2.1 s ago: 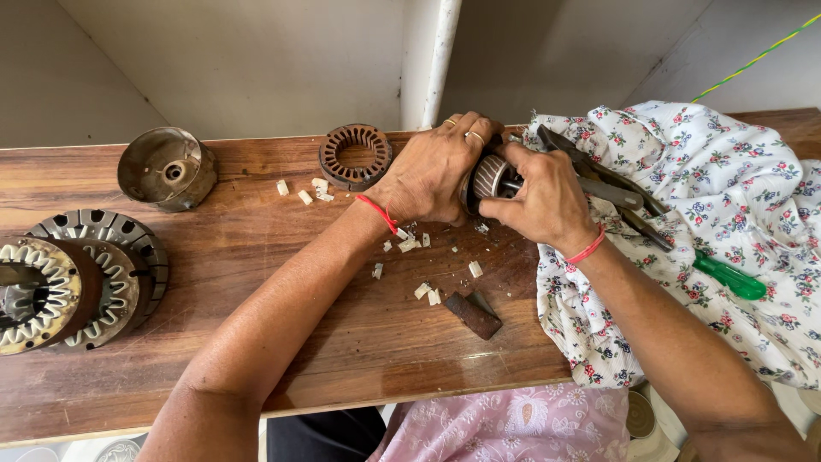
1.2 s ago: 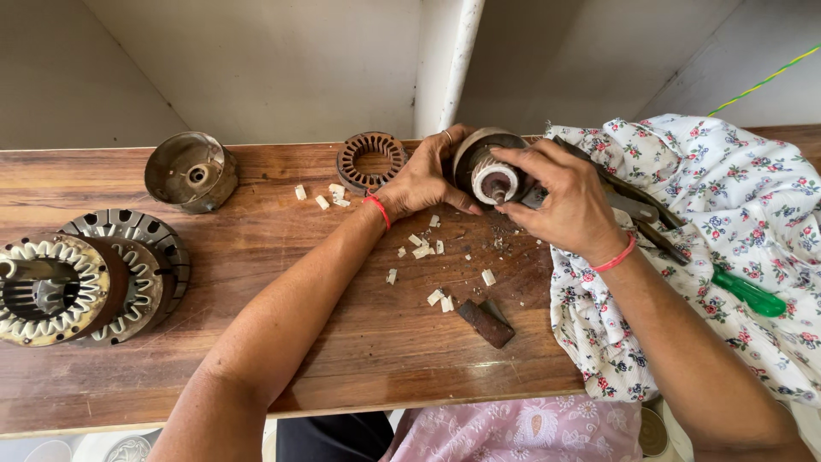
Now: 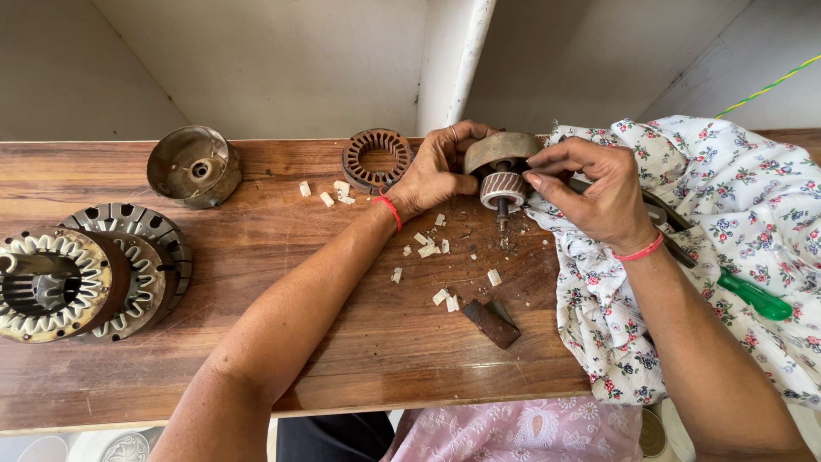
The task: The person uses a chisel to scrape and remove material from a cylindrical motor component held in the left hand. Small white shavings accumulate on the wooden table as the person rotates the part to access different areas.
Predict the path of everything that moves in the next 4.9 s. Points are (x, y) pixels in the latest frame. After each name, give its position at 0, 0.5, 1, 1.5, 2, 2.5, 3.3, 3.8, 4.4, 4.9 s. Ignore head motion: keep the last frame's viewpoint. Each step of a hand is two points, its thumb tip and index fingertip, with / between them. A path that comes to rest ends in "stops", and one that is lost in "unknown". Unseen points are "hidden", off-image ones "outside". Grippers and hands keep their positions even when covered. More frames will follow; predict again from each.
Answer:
motor rotor with metal end cap: (502, 169) (502, 177) (497, 180) (485, 162) (484, 162) (483, 164) (495, 166) stops
dark brown sandpaper piece: (491, 323) (491, 323) (491, 323) (491, 323) (491, 323) (485, 300) (543, 190) (603, 128) (518, 150) (511, 171)
left hand: (476, 190)/(499, 141) (498, 169)/(483, 145) (511, 192)/(489, 135) (498, 156)/(472, 122) (497, 143)/(472, 123) (496, 145)/(472, 124) (499, 147)/(480, 114) (497, 146)/(490, 122) (498, 145)/(488, 121) (505, 147)/(491, 121)
right hand: (532, 179)/(533, 165) (593, 119)/(579, 131) (617, 116)/(608, 123) (592, 165)/(591, 163) (596, 203)/(607, 188) (480, 331)/(473, 292) (547, 151)/(552, 138) (600, 120)/(630, 103) (521, 181)/(517, 181) (506, 205)/(513, 194)

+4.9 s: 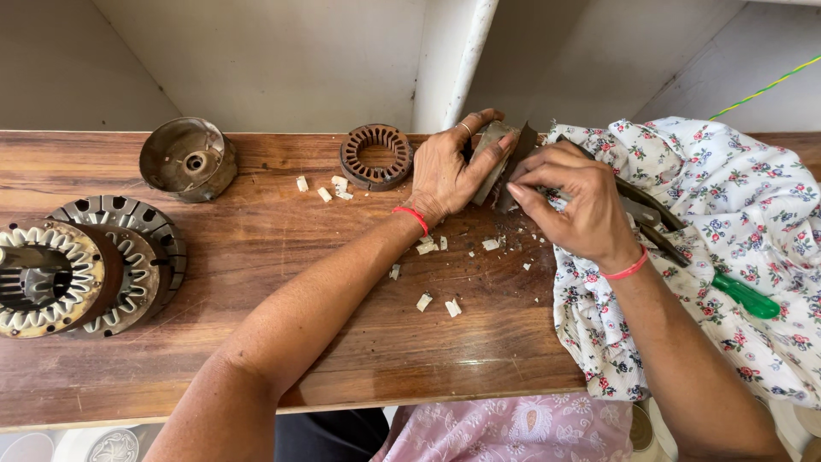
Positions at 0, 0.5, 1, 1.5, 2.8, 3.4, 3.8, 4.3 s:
dark brown sandpaper piece: (516, 164) (505, 177) (506, 177) (502, 175) (503, 179) (506, 170) stops
left hand: (508, 140)/(493, 114) (509, 139)/(486, 112) (518, 139)/(484, 123) stops
right hand: (508, 199)/(515, 188) (493, 193)/(505, 159) (494, 195)/(500, 165) (488, 195)/(502, 162) (498, 190)/(509, 175) (490, 189)/(508, 149) (496, 192)/(512, 147) (495, 183)/(519, 144)

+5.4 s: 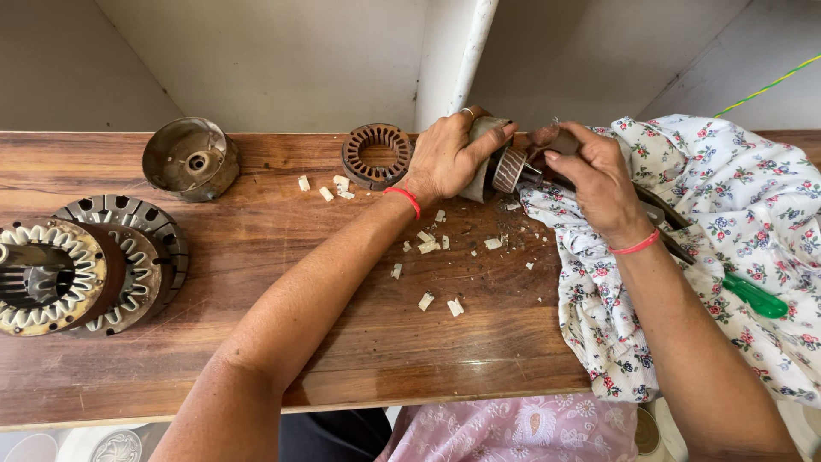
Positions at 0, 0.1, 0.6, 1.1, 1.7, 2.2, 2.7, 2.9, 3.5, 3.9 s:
dark brown sandpaper piece: (550, 140) (552, 140) (537, 136) (524, 154) (514, 171) (517, 174) (524, 169) (508, 179) (509, 174) (522, 165)
left hand: (512, 128)/(487, 126) (512, 129)/(485, 126) (512, 126)/(481, 120) (514, 123)/(482, 120) (525, 134)/(489, 116) (528, 139)/(493, 122) stops
right hand: (553, 156)/(537, 135) (555, 156)/(546, 117) (545, 152)/(542, 130) (513, 149)/(519, 131) (523, 146)/(523, 146) (526, 148)/(522, 159) (527, 144)/(527, 158) (524, 163)/(527, 161) (524, 162)/(532, 162) (525, 146)/(529, 178)

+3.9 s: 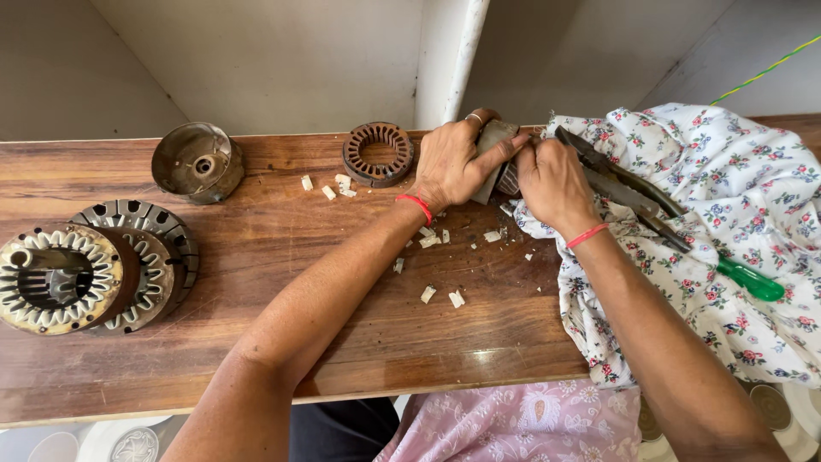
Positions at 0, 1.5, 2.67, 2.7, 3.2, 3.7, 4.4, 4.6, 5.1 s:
dark brown sandpaper piece: (520, 163) (505, 175) (504, 174) (501, 175) (503, 182) (516, 167) (496, 176) (510, 173) (502, 178)
right hand: (521, 144)/(527, 175) (506, 177)/(527, 147) (512, 171)/(530, 155) (511, 176)/(531, 155) (512, 166)/(524, 163) (522, 150)/(529, 173) (504, 181)/(526, 162) (514, 151)/(526, 176) (516, 166)/(531, 164)

